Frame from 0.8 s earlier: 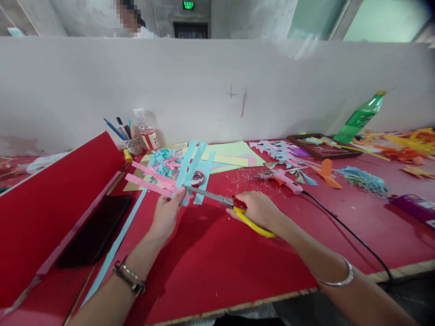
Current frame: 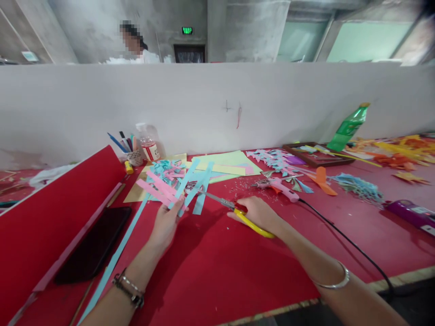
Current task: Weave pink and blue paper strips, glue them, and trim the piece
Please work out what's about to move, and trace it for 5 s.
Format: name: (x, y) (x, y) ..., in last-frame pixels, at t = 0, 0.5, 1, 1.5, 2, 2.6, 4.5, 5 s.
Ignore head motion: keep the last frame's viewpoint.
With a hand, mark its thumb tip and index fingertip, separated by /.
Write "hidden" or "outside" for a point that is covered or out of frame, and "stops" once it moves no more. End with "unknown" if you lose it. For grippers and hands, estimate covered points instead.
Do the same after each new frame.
woven pink and blue paper piece: (177, 202) (175, 197) (178, 197) (177, 198) (181, 200) (181, 201) hidden (134, 191)
right hand: (230, 214)/(242, 216) (233, 208)/(241, 206) (231, 215)/(237, 203) (232, 214)/(238, 204) (231, 216)/(236, 207) (229, 219)/(238, 213) stops

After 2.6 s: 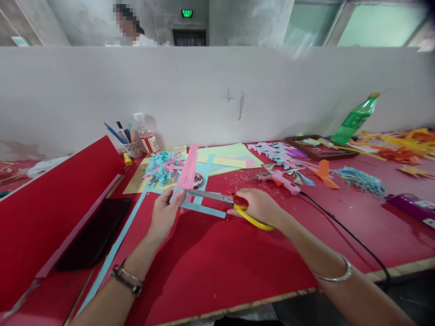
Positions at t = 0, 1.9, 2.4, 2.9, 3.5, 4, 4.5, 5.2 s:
woven pink and blue paper piece: (180, 193) hidden (133, 182) (165, 194) (204, 210) (221, 184) (228, 176) (247, 165)
short pink paper offcut: hidden hidden hidden hidden (221, 256) (221, 256) (221, 256) (230, 239)
right hand: (229, 211)/(238, 205) (227, 214)/(240, 209) (230, 213)/(240, 208) (236, 207)/(238, 202) (218, 223)/(210, 212) (228, 193)/(230, 205) (232, 190)/(228, 193) (246, 178)/(242, 190)

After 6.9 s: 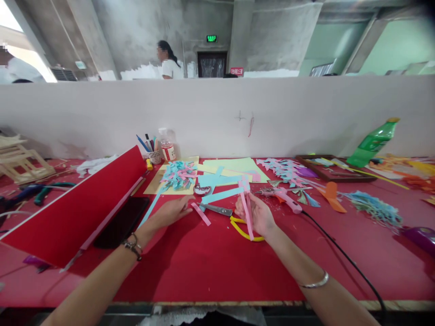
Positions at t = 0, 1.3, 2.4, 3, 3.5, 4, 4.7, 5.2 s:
woven pink and blue paper piece: (244, 186) (244, 186) (243, 188) (245, 187) (246, 186) (245, 188) (256, 193) (241, 213)
short pink paper offcut: (201, 214) (201, 214) (201, 214) (201, 214) (201, 214) (201, 214) (203, 188) (200, 187)
left hand: (189, 209)/(190, 205) (172, 198)/(175, 195) (167, 162)/(167, 156) (191, 187)/(197, 183) (192, 184)/(193, 183) unknown
right hand: (245, 193)/(243, 200) (245, 195)/(246, 202) (246, 195)/(246, 207) (246, 195)/(246, 206) (247, 195)/(247, 204) (246, 195)/(246, 209) (257, 195)/(258, 206) (246, 216)/(242, 231)

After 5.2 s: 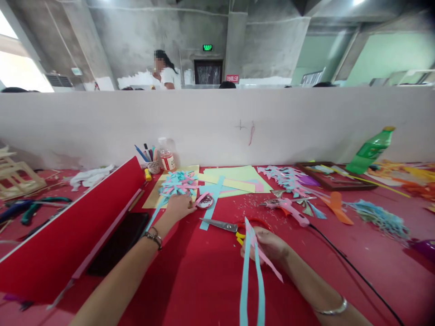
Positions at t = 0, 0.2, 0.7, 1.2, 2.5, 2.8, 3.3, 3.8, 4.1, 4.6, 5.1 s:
yellow and red handled scissors: (237, 229) (237, 229) (237, 229) (237, 229) (237, 229) (237, 229) (236, 226) (243, 221) (244, 219) (243, 228) (242, 233)
woven pink and blue paper piece: (249, 231) (248, 231) (249, 230) hidden (232, 201) (222, 216) (201, 202) (185, 193) (184, 194) (186, 194) (190, 196)
short pink paper offcut: (202, 198) (201, 202) (161, 171) hidden hidden hidden hidden hidden hidden hidden hidden
left hand: (196, 206)/(190, 207) (193, 203)/(190, 206) (160, 177)/(162, 183) (161, 181)/(156, 187) (196, 217)/(209, 216) (214, 220)/(215, 222) (193, 209)/(193, 217) (179, 203)/(180, 206) (179, 202)/(179, 206) (179, 203)/(179, 203) (183, 204)/(183, 205)

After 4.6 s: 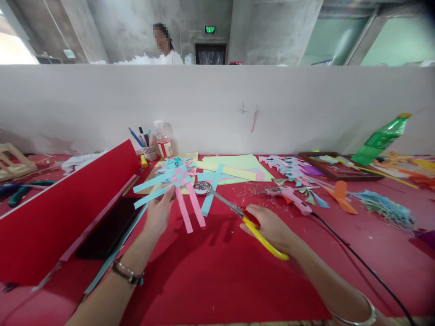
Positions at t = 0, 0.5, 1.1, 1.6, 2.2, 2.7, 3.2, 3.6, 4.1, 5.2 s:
yellow and red handled scissors: (242, 215) (241, 219) (240, 220) (240, 221) (240, 219) (238, 223) (238, 225) (238, 225) (239, 225) (267, 193)
woven pink and blue paper piece: (181, 177) (186, 180) (187, 181) (187, 181) (182, 178) (186, 177) (186, 177) (187, 178) (187, 178) (238, 216)
left hand: (174, 186)/(173, 187) (177, 188)/(178, 189) (180, 190)/(180, 191) (181, 190)/(180, 191) (178, 189)/(176, 190) (180, 190)/(179, 188) (181, 190)/(181, 189) (183, 192)/(182, 193) (182, 192)/(182, 194) (215, 225)/(218, 212)
right hand: (240, 223)/(246, 222) (239, 230)/(241, 224) (239, 231)/(244, 229) (239, 231)/(246, 231) (241, 232)/(246, 228) (239, 247)/(242, 228) (238, 244)/(244, 232) (238, 239)/(244, 232) (239, 237)/(246, 235) (244, 211)/(254, 211)

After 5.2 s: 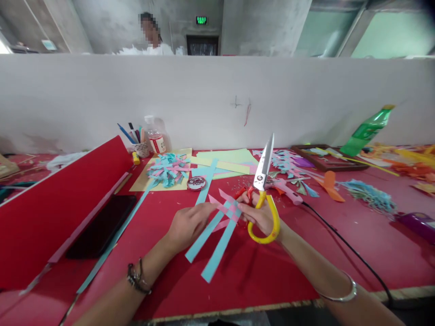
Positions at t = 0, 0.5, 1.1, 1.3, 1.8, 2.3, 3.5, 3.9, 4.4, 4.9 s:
yellow and red handled scissors: (259, 186) (251, 193) (238, 211) (238, 212) (237, 214) (238, 213) (240, 212) (240, 211) (238, 209) (239, 212)
woven pink and blue paper piece: (232, 209) (227, 214) (179, 176) (178, 177) (180, 178) (182, 180) (184, 180) (185, 179) (180, 173) (183, 174)
left hand: (208, 218)/(212, 206) (219, 216)/(214, 232) (175, 187)/(179, 200) (175, 188)/(179, 201) (176, 189)/(180, 200) (179, 191)/(184, 200) (181, 192)/(185, 200) (183, 191)/(186, 200) (174, 187)/(179, 197) (176, 188)/(184, 187)
right hand: (237, 203)/(247, 203) (234, 206)/(242, 211) (233, 223)/(240, 214) (233, 223)/(241, 215) (232, 225)/(240, 218) (235, 224)/(239, 217) (237, 222)/(247, 220) (238, 222)/(247, 221) (237, 224)/(242, 214) (238, 229)/(239, 215)

